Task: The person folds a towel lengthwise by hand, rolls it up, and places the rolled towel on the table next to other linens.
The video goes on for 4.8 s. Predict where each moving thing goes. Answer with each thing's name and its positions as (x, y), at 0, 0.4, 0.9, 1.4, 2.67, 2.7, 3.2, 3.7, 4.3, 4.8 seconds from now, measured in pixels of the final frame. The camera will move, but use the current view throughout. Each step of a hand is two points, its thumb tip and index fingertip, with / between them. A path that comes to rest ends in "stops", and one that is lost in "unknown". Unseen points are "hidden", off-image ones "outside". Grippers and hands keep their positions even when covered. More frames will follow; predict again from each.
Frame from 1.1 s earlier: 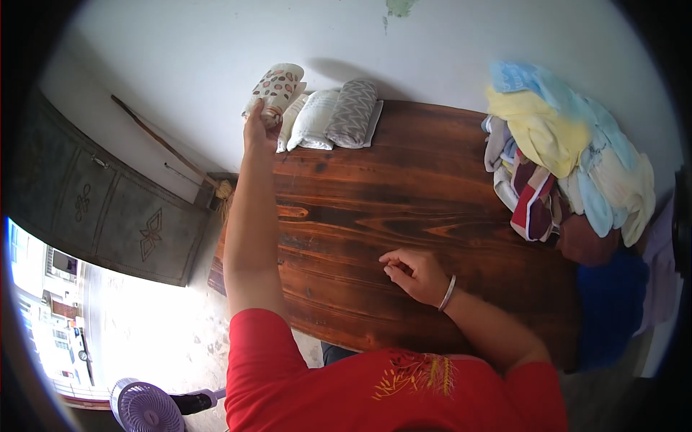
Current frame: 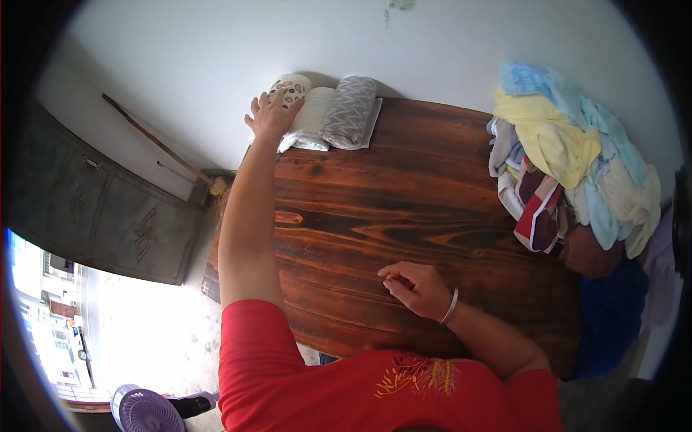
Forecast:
left hand: (302, 105)/(280, 87) (303, 117)/(282, 98) (451, 189)/(466, 173) outside outside unknown

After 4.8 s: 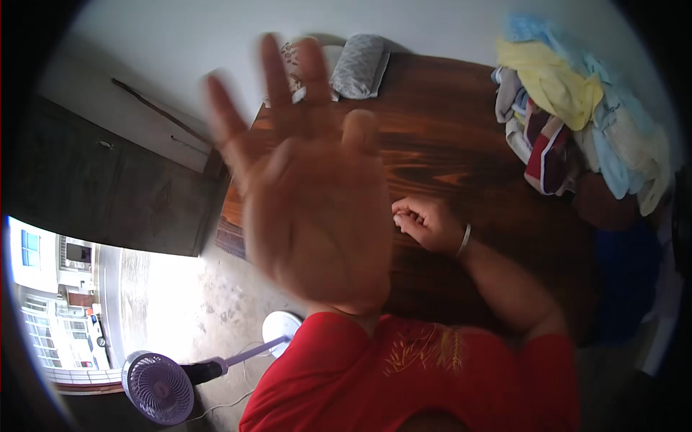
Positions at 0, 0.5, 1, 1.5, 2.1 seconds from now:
left hand: (286, 156)/(228, 50) (371, 78)/(332, 31) (370, 56)/(379, 35) (578, 293)/(569, 275) (515, 294)/(518, 269)

